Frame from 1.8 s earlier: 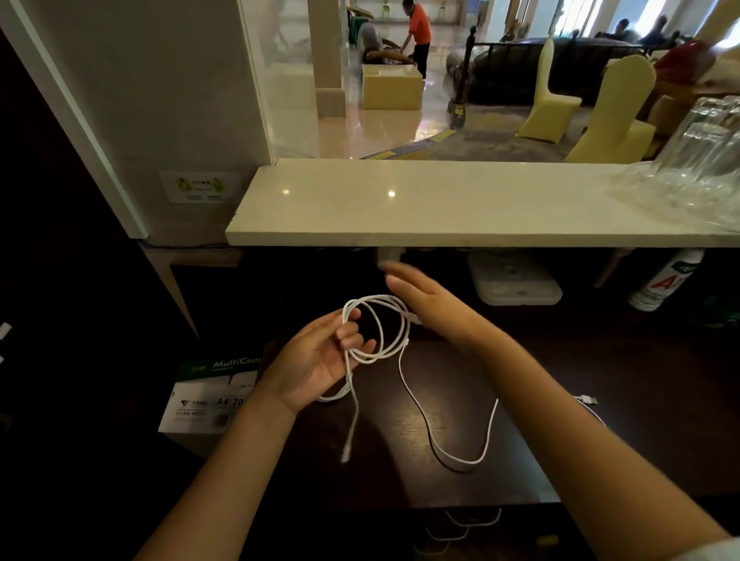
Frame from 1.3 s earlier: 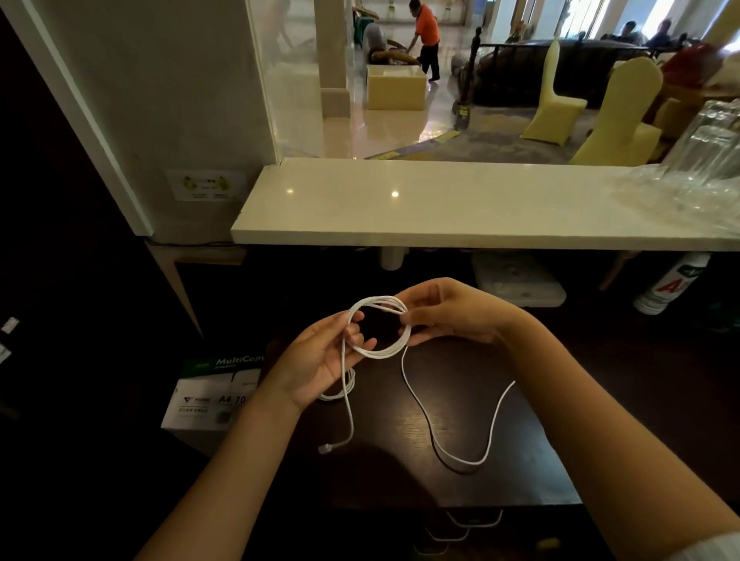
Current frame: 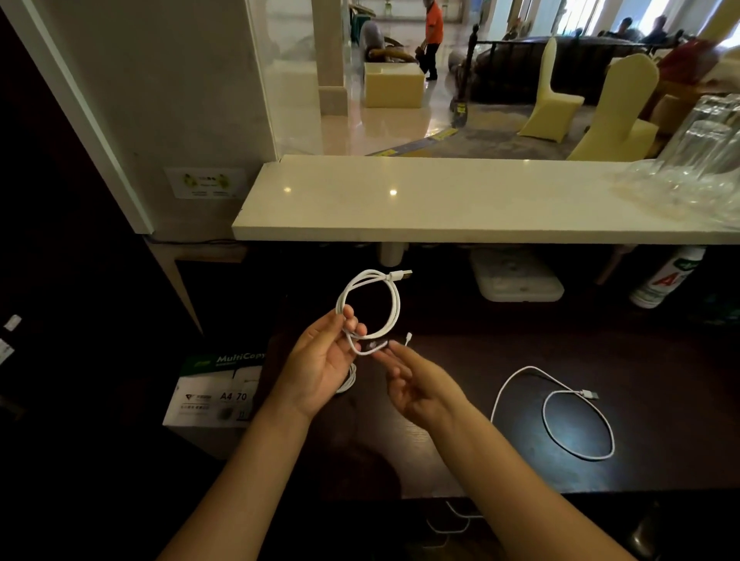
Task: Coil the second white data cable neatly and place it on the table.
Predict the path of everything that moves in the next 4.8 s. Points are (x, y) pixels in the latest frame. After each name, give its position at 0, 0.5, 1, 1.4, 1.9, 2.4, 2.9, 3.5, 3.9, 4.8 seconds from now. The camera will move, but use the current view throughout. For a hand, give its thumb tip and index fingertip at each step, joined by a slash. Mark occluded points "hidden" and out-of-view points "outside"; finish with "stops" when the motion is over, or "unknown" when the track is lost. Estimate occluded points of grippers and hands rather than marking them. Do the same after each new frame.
white data cable: (369, 307) (362, 312) (365, 318) (376, 324) (377, 324) (379, 329) (395, 343) (404, 354) (401, 359) (372, 380)
left hand: (353, 309)/(356, 311) (341, 316)/(348, 320) (352, 334)/(346, 325) (352, 328)/(363, 325) (351, 326)/(364, 324) (354, 325)/(364, 324) (368, 338)/(378, 337) (380, 349)/(397, 346) (389, 340)/(385, 331) (363, 333)/(366, 339)
right hand: (382, 347)/(377, 352) (399, 338)/(384, 332) (391, 348)/(380, 341) (393, 319)/(418, 264) (386, 321)/(384, 319) (435, 319)/(422, 307) (412, 323)/(397, 299) (397, 324)/(392, 323) (395, 325)/(390, 326) (385, 345)/(380, 348)

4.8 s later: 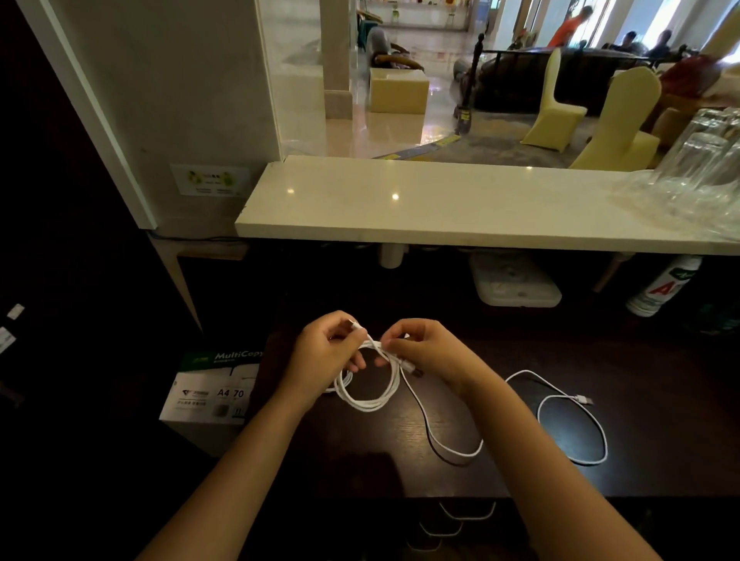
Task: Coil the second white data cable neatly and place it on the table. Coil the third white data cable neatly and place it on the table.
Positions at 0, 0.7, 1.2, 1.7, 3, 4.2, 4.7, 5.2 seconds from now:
white data cable: (368, 375) (355, 369) (328, 356) (327, 364) (336, 375) stops
white data cable: (510, 378) (510, 378) (510, 378) (510, 378) (560, 377) (431, 291) (407, 353) (408, 373)
left hand: (361, 330)/(363, 336) (338, 366)/(351, 356) (315, 364)/(311, 360) (311, 375)/(309, 374) (447, 428)/(448, 434) (312, 280)/(317, 280) (370, 326)/(383, 328) (368, 330)/(380, 342)
right hand: (383, 343)/(377, 345) (371, 354)/(372, 365) (342, 344)/(343, 344) (339, 355)/(339, 356) (463, 440)/(459, 440) (472, 342)/(468, 347) (423, 355)/(400, 348) (405, 317)/(396, 325)

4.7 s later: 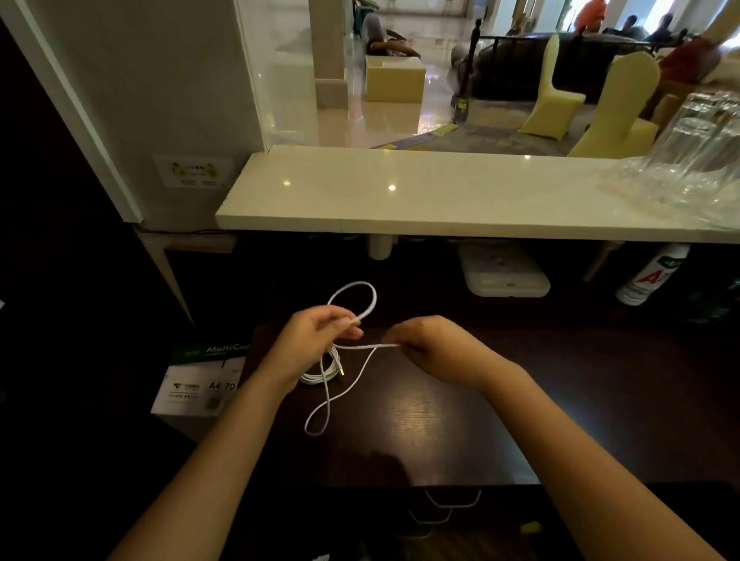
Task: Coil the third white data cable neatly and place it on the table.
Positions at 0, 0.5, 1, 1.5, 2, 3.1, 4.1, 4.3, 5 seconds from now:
white data cable: (350, 344) (364, 355) (364, 355) (394, 372) (340, 320) (347, 331) (320, 335) (327, 333) (340, 327)
left hand: (349, 318)/(361, 319) (345, 321)/(356, 334) (322, 326)/(335, 331) (370, 333)/(383, 334) (308, 286)/(319, 280) (304, 319)/(321, 324) (292, 313)/(303, 309) (299, 318)/(314, 315) (312, 315)/(328, 307)
right hand: (401, 346)/(379, 340) (382, 308)/(375, 316) (381, 313)/(374, 314) (382, 297)/(373, 320) (347, 366)/(337, 381) (405, 293)/(395, 293) (343, 315)/(344, 301) (345, 310)/(330, 314) (359, 294)/(359, 318)

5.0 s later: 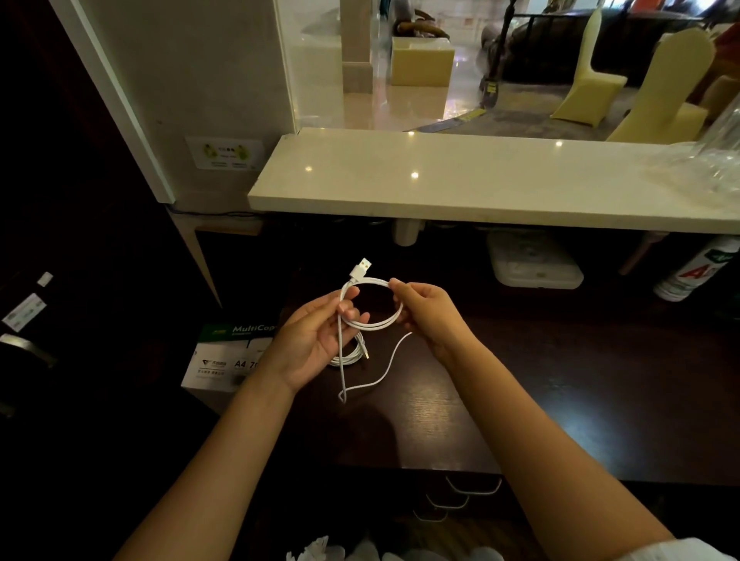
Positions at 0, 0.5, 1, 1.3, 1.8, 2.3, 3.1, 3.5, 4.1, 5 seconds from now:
white data cable: (369, 310) (326, 295) (361, 345) (352, 337) (339, 325) (355, 317) (360, 312) (343, 290) (346, 300) (360, 317)
left hand: (344, 296)/(360, 289) (297, 278)/(315, 268) (340, 331)/(356, 335) (331, 332)/(347, 331) (333, 319)/(349, 314) (329, 305)/(345, 301) (330, 297)/(342, 301) (314, 285)/(323, 284) (311, 293)/(320, 295) (329, 303)/(339, 306)
right hand: (390, 277)/(390, 301) (375, 358)/(379, 377) (402, 309)/(411, 319) (367, 296)/(355, 305) (337, 328)/(341, 331) (365, 304)/(357, 301) (380, 297)/(380, 306) (366, 346)/(343, 372) (408, 337)/(388, 325) (390, 316)/(375, 308)

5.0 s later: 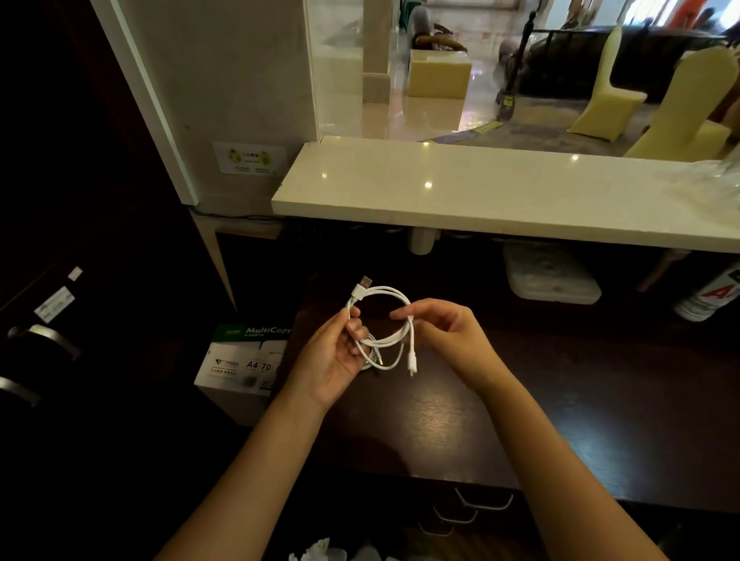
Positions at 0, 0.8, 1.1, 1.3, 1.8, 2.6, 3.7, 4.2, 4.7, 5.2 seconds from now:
white data cable: (380, 323) (396, 339) (397, 346) (393, 339) (396, 335) (399, 337) (391, 357) (389, 346) (370, 348) (357, 345)
left hand: (349, 307)/(360, 311) (364, 317)/(378, 323) (370, 319)/(382, 327) (370, 315)/(374, 322) (377, 315)/(394, 320) (373, 317)/(390, 319) (378, 320)/(384, 327) (364, 332)/(378, 335) (346, 349)/(346, 341) (340, 342)/(340, 330)
right hand: (410, 323)/(395, 314) (445, 315)/(423, 308) (413, 325)/(394, 328) (411, 325)/(392, 328) (393, 334)/(384, 270) (412, 326)/(405, 317) (403, 341)/(402, 337) (406, 332)/(405, 332) (378, 330)/(381, 334) (367, 335)/(372, 337)

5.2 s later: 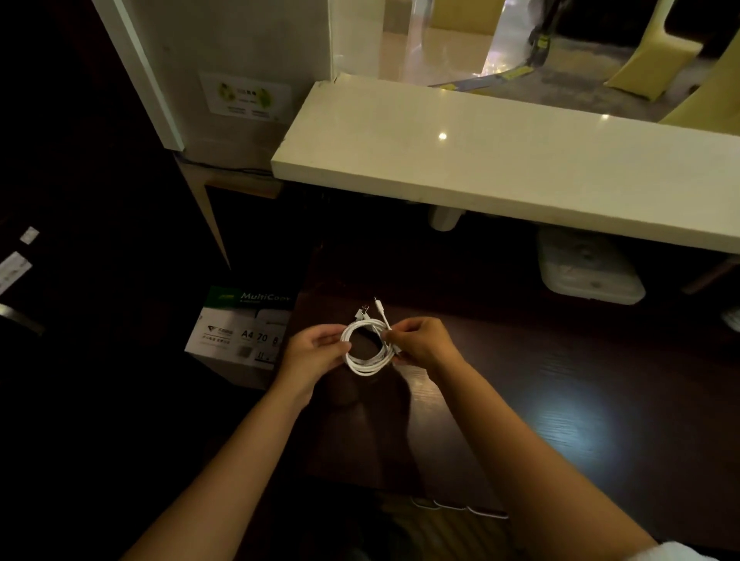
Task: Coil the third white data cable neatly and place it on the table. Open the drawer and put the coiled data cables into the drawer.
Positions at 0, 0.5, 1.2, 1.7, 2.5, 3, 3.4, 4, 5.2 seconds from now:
dark wooden drawer with metal handle: (487, 512) (487, 512) (487, 512) (487, 512) (490, 499) (494, 517) outside outside outside
left hand: (349, 343)/(349, 327) (342, 337)/(344, 330) (363, 351)/(358, 330) (409, 454)/(405, 410) (430, 521)/(422, 463) (437, 544)/(437, 491) (439, 555)/(435, 495) (440, 560)/(433, 497) (331, 392)/(315, 368)
right hand: (381, 336)/(386, 337) (378, 336)/(386, 337) (397, 355)/(407, 339) (449, 470)/(460, 440) (459, 557)/(478, 509) outside/(479, 533) outside outside (387, 386)/(403, 345)

